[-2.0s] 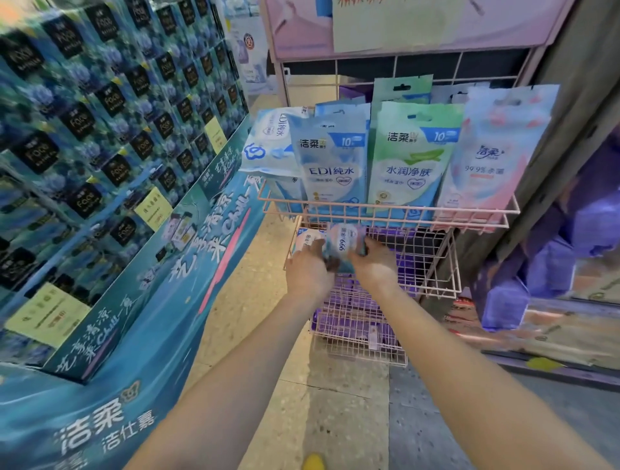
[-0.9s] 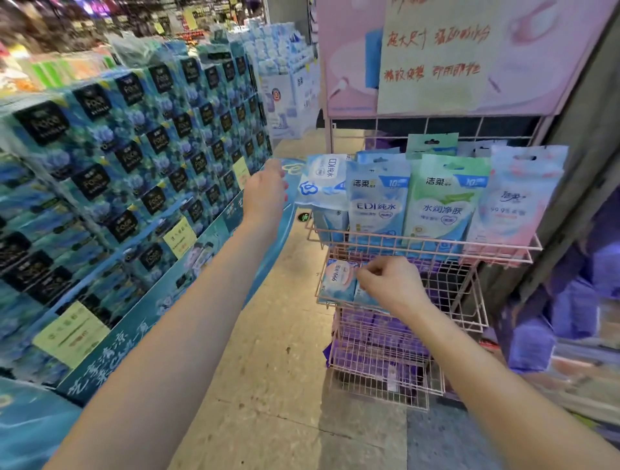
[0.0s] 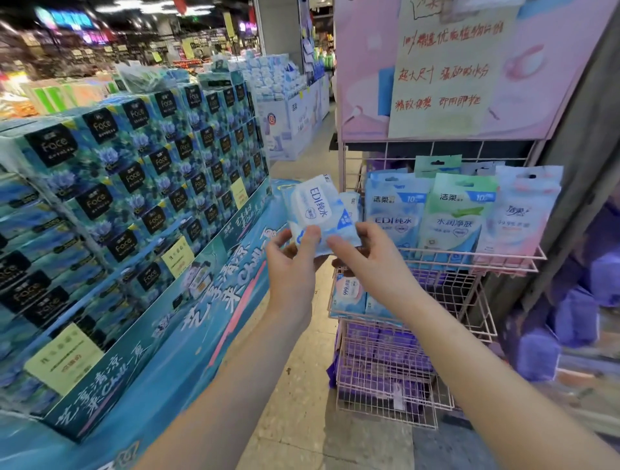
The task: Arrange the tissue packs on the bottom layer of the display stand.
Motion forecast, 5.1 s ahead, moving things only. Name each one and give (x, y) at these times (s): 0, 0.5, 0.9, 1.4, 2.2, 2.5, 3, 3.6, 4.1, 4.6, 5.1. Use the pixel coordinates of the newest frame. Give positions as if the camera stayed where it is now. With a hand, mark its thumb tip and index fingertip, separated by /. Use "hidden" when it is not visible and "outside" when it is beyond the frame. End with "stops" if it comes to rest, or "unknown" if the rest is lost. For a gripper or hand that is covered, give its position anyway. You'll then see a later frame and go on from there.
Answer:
small blue EDI wipes pack: (321, 213) (359, 280) (398, 307) (429, 300) (420, 303) stops
small blue EDI wipes pack: (350, 206) (350, 206) (350, 206) (350, 206) (350, 206) (350, 206) (350, 206) (345, 208) (374, 232) (414, 266) (418, 286)
left hand: (317, 230)/(298, 232) (340, 283)/(314, 261) (402, 327)/(381, 310) (429, 302)/(414, 308) (410, 311)/(398, 296) (357, 300)/(353, 291) (327, 215)/(326, 214) (355, 219)/(343, 214) (381, 265)/(356, 228) (429, 302)/(409, 265) (426, 287)/(405, 280)
right hand: (330, 236)/(340, 233) (377, 278)/(379, 265) (421, 304)/(425, 292) (443, 303)/(442, 293) (428, 308)/(430, 309) (432, 306)/(432, 299) (394, 275)/(398, 276) (391, 240)/(392, 224) (408, 223)/(393, 220) (421, 264)/(424, 237) (435, 289)/(427, 266)

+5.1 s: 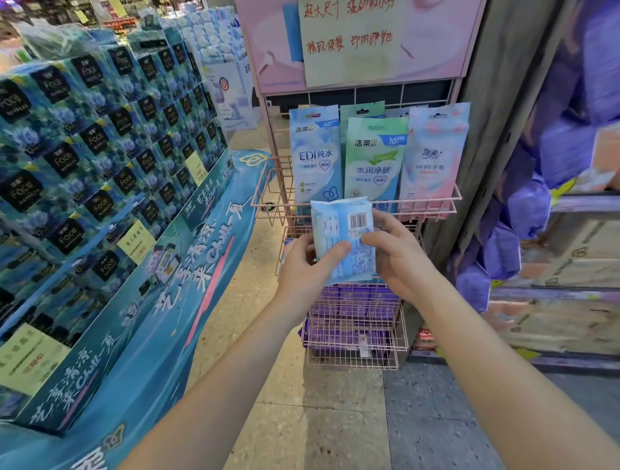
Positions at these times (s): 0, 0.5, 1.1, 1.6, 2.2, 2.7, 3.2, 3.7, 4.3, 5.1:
small blue EDI wipes pack: (343, 239) (368, 260) (359, 262) (380, 261) (405, 246) (402, 251) (401, 253) stops
left hand: (347, 239)/(334, 235) (359, 269)/(348, 263) (371, 266)/(344, 251) (369, 264)/(362, 248) (399, 248)/(390, 253) (396, 271)/(393, 263) (382, 269)/(378, 259) (312, 222)/(307, 217) (324, 170)/(297, 165) (321, 181)/(311, 155)
right hand: (362, 240)/(355, 219) (377, 257)/(373, 254) (374, 261)/(375, 246) (396, 266)/(393, 257) (418, 247)/(414, 240) (400, 267)/(406, 260) (403, 259)/(404, 248) (386, 219)/(383, 210) (345, 163)/(341, 142) (338, 160)/(347, 140)

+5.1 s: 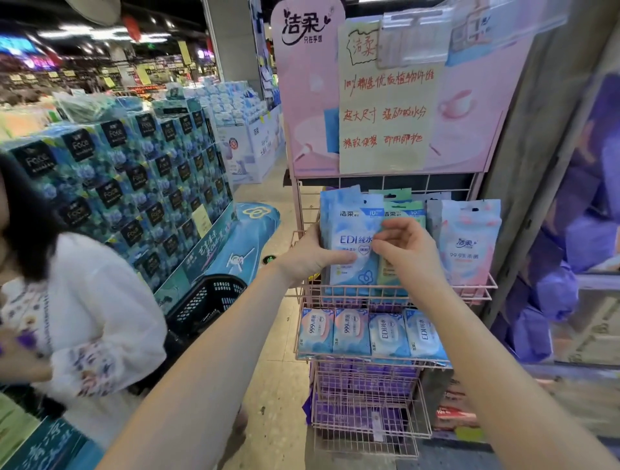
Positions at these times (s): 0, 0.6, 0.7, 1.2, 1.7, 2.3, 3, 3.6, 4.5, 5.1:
bunch of blue EDI wipe pouches: (352, 242) (330, 235) (325, 237) (320, 249) stops
bunch of green wipe pouches: (404, 213) (404, 213) (404, 213) (404, 213) (404, 213) (404, 213) (397, 241) (396, 243) (397, 241) (404, 235)
left hand: (352, 262)/(341, 234) (331, 257)/(314, 218) (326, 257)/(312, 222) (322, 271)/(312, 229) (309, 251)/(308, 233) (308, 242)/(285, 224) (411, 255)/(380, 243) (405, 258)/(391, 244) (413, 255)/(404, 241) (417, 254)/(390, 222)
right hand: (372, 244)/(381, 226) (338, 246)/(332, 217) (329, 244)/(327, 210) (319, 263)/(321, 238) (308, 256)/(333, 218) (323, 246)/(331, 230) (413, 254)/(414, 234) (403, 260)/(398, 242) (406, 254)/(402, 237) (412, 261)/(398, 231)

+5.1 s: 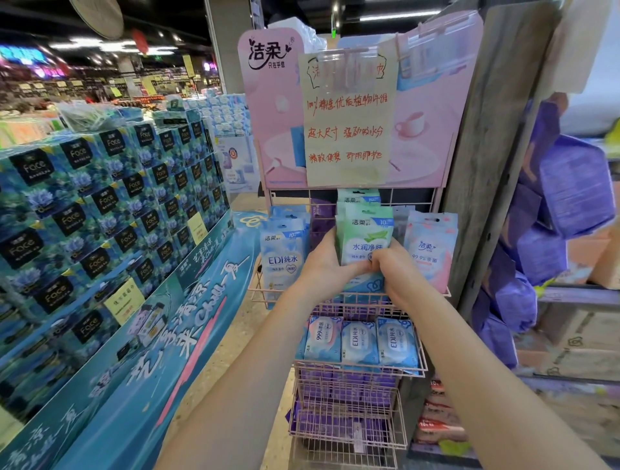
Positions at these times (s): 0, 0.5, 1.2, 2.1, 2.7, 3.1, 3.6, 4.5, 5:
bunch of green wipe pouches: (364, 244) (357, 249) (356, 251) (348, 258) stops
bunch of pink and blue wipe pouches: (429, 250) (429, 250) (429, 250) (427, 255) (407, 251) (407, 250) (417, 250) (407, 246) (409, 249)
left hand: (375, 263)/(353, 232) (360, 284)/(340, 236) (368, 274)/(357, 256) (414, 271)/(403, 240) (417, 272)/(383, 251) (426, 277)/(417, 269) (425, 282)/(409, 243) (423, 264)/(396, 240) (417, 263)/(381, 244)
right hand: (374, 270)/(363, 241) (361, 271)/(359, 244) (366, 274)/(352, 252) (451, 256)/(454, 236) (425, 265)/(425, 239) (423, 263)/(417, 240) (431, 271)/(426, 239) (424, 245)/(416, 234) (426, 251)/(420, 243)

